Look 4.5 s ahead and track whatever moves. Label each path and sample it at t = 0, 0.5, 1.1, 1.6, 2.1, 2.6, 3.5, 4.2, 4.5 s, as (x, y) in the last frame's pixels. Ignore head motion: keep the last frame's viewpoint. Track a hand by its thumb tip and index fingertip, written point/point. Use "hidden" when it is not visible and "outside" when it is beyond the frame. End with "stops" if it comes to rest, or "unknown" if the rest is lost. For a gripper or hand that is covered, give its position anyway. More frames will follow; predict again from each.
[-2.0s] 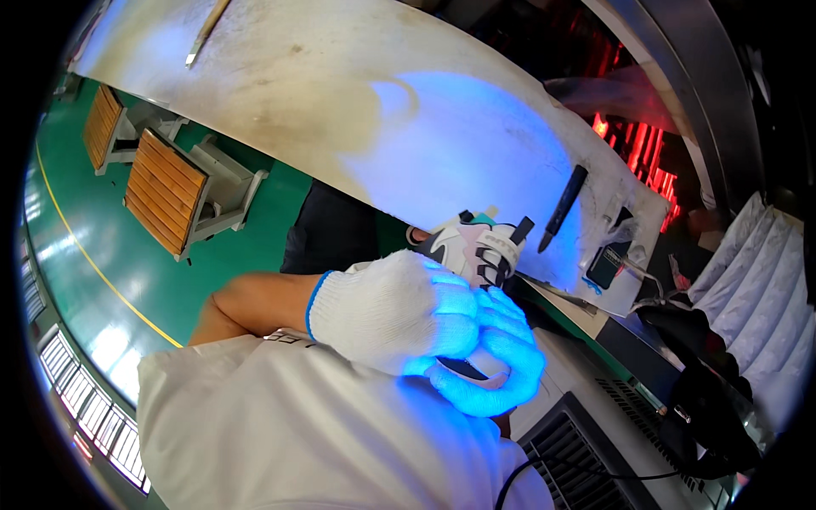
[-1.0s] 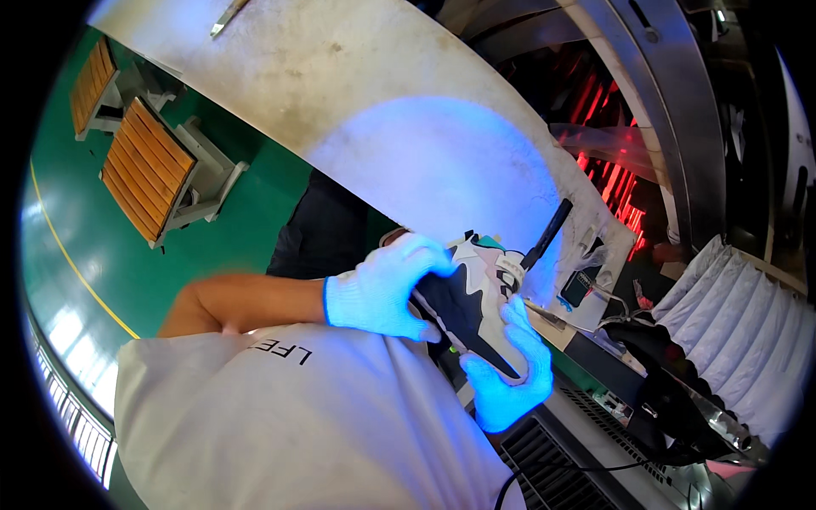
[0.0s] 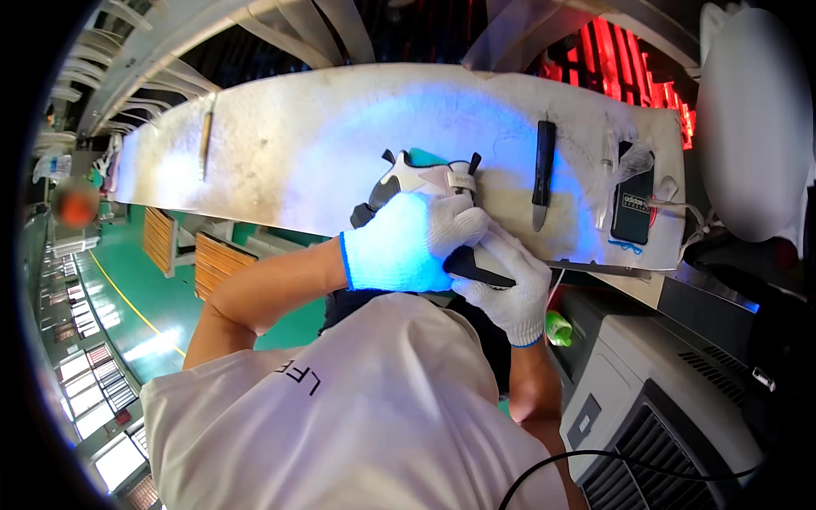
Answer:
white, black and pink sneaker: (440, 204) (442, 217) (446, 211) (428, 199) (472, 197) (472, 204) (402, 296) (392, 295) (391, 295)
left hand: (457, 272)/(470, 233) (418, 254)/(412, 223) (436, 260)/(450, 206) (377, 183)/(398, 143) (426, 235)/(432, 155) (432, 232)/(461, 159) (410, 338)/(391, 273) (377, 329)/(369, 315) (386, 333)/(366, 315)
right hand: (453, 279)/(481, 227) (456, 276)/(484, 222) (456, 236)/(472, 211) (502, 171)/(500, 169) (556, 219)/(532, 130) (483, 199)/(488, 130) (396, 346)/(407, 318) (388, 349)/(397, 318) (383, 346)/(392, 319)

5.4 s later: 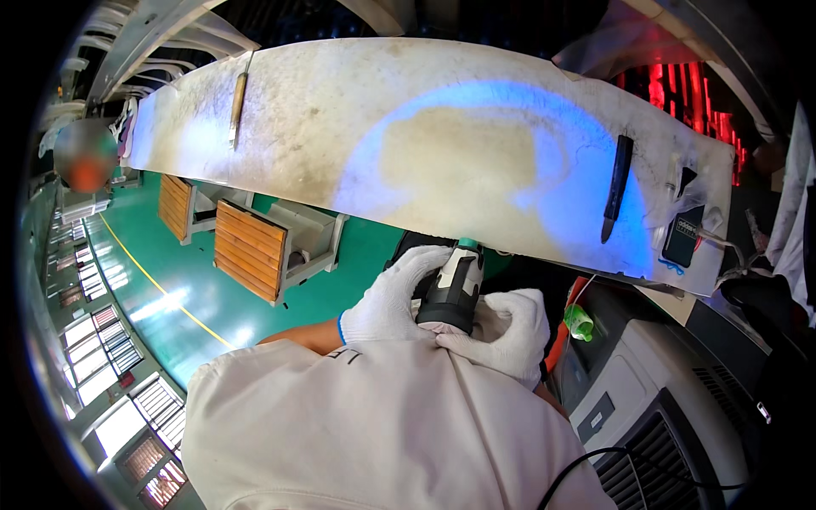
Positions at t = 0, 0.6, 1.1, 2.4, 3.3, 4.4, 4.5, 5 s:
white, black and pink sneaker: (453, 291) (492, 317) (486, 319) (405, 251) (380, 265) (404, 168) (497, 197) (476, 184)
black-handled knife: (616, 187) (616, 187) (616, 187) (530, 172) (461, 209) (569, 201) (567, 192) (568, 160)
left hand: (452, 328)/(452, 255) (481, 359)/(485, 310) (485, 357)/(481, 322) (403, 302)/(374, 219) (424, 310)/(396, 274) (493, 224)/(492, 171) (513, 242)/(521, 150) (419, 208)/(438, 143)
right hand: (448, 332)/(491, 289) (458, 367)/(544, 266) (466, 367)/(512, 270) (531, 137)/(518, 154) (477, 141)/(471, 201) (565, 167)/(566, 173) (563, 156)/(559, 161) (536, 147)/(543, 156)

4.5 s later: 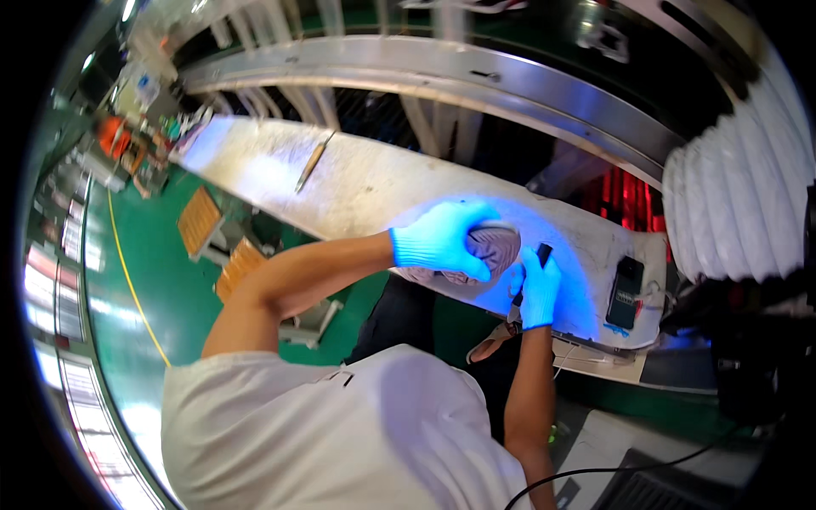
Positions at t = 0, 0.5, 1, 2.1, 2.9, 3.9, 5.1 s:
white, black and pink sneaker: (478, 250) (465, 258) (482, 257) (472, 271) (472, 278) (477, 263) (447, 291)
black-handled knife: (529, 280) (532, 253) (538, 250) (515, 315) (512, 305) (549, 275) (548, 287)
left hand: (485, 276)/(495, 226) (423, 269)/(446, 226) (471, 297)/(506, 235) (459, 313)/(491, 257) (458, 310)/(492, 267) (462, 305)/(493, 246) (437, 314)/(452, 287)
right hand: (525, 248)/(523, 255) (507, 239)/(512, 249) (556, 218)/(540, 228) (486, 308)/(497, 304) (509, 284)/(504, 281) (533, 257)/(560, 256) (455, 327)/(490, 288)

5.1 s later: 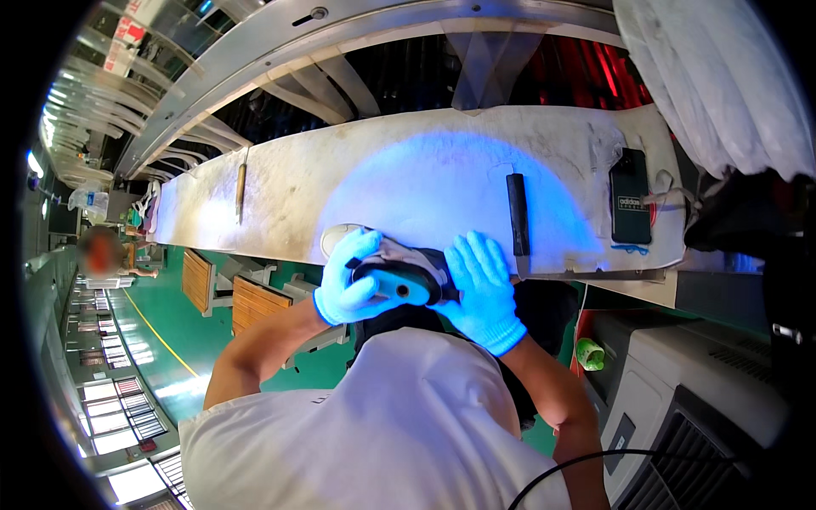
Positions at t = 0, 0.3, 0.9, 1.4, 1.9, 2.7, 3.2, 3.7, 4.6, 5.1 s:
white, black and pink sneaker: (398, 270) (397, 264) (404, 179) (398, 182) (249, 16) hidden hidden hidden hidden hidden
black-handled knife: (519, 223) (519, 223) (508, 241) (481, 235) (533, 195) (547, 198) (560, 196) (578, 206) (549, 205) (544, 196)
left hand: (402, 296)/(384, 275) (408, 291)/(390, 243) (384, 222)/(372, 163) (379, 224)/(368, 171) (258, 70)/(259, 49) outside (234, 5)/outside (254, 132)/(248, 126) (334, 98)/(328, 96) (290, 185)/(316, 186)
right hand: (430, 300)/(451, 246) (430, 294)/(433, 233) (490, 231)/(504, 224) (468, 228)/(480, 222) (516, 191)/(545, 151) (540, 199)/(554, 177) (553, 196)/(563, 183) (567, 192)/(580, 177) (539, 201)/(552, 181) (533, 193)/(548, 175)

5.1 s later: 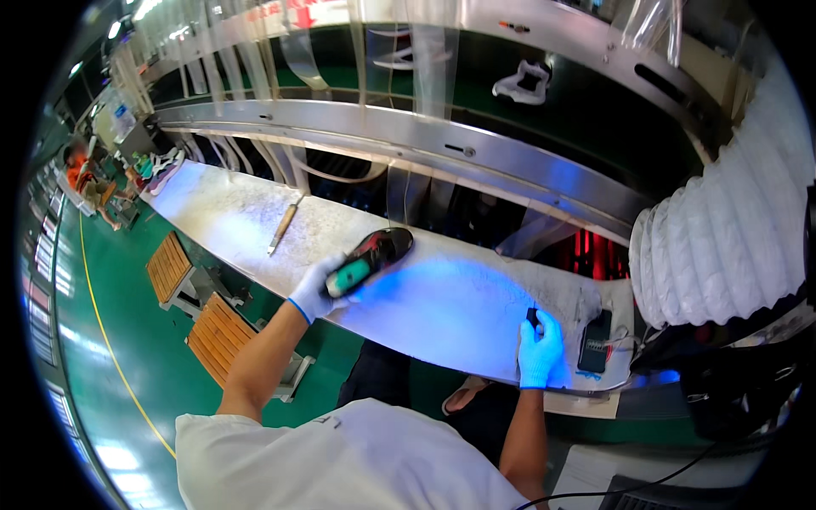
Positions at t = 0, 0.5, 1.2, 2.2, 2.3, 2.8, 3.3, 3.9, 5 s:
black and red shoe upper on a teal last: (370, 260) (361, 258) (361, 258) (404, 319) (414, 319) (415, 318) (415, 318) (453, 331) (452, 368)
white and black shoe sole marked 36: hidden hidden (445, 272) (471, 327) (471, 326) (470, 329) (474, 324) (490, 388) (451, 414)
left hand: (338, 249)/(353, 260) (361, 94)/(368, 78) (442, 336)/(453, 324) (389, 302)/(413, 301) (409, 310)/(430, 305) (370, 398)/(368, 383) (362, 399)/(368, 375) (457, 346)/(461, 308) (439, 420)/(433, 405)
right hand: (524, 325)/(539, 315) (530, 327)/(544, 316) (462, 361)/(507, 328) (474, 383)/(480, 368) (473, 381)/(481, 366) (469, 380)/(492, 362) (472, 378)/(491, 354) (505, 391)/(516, 369) (444, 420)/(466, 406)

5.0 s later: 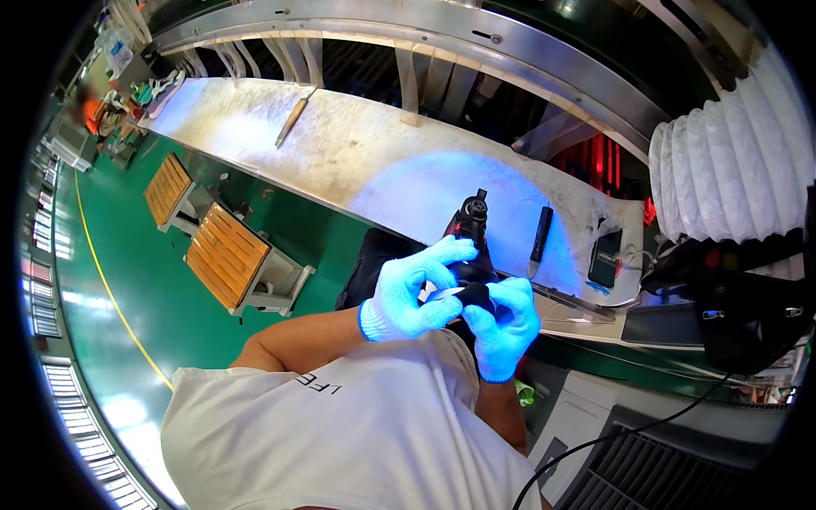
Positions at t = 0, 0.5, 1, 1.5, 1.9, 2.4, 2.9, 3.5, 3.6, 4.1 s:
black and red shoe upper on a teal last: (471, 249) (468, 244) (468, 236) (467, 237) (457, 240) (461, 240) (460, 242) (436, 221) (435, 220) (445, 222)
white and black shoe sole marked 36: (469, 298) (469, 290) (472, 283) (473, 284) (461, 288) (466, 294) (463, 294) (397, 251) (396, 249) (431, 258)
left hand: (457, 304)/(450, 287) (460, 294)/(447, 284) (466, 285)/(452, 277) (463, 285)/(448, 274) (434, 279)/(449, 242) (444, 305)/(465, 254) (439, 293)/(460, 255) (376, 220)/(397, 210) (377, 218)/(400, 207) (414, 257)/(432, 219)
right hand: (461, 306)/(486, 289) (463, 296)/(483, 283) (467, 288)/(486, 276) (464, 289)/(486, 275) (434, 287)/(494, 241) (446, 300)/(497, 254) (441, 299)/(489, 251) (378, 259)/(433, 188) (379, 255)/(436, 185) (411, 256)/(464, 202)

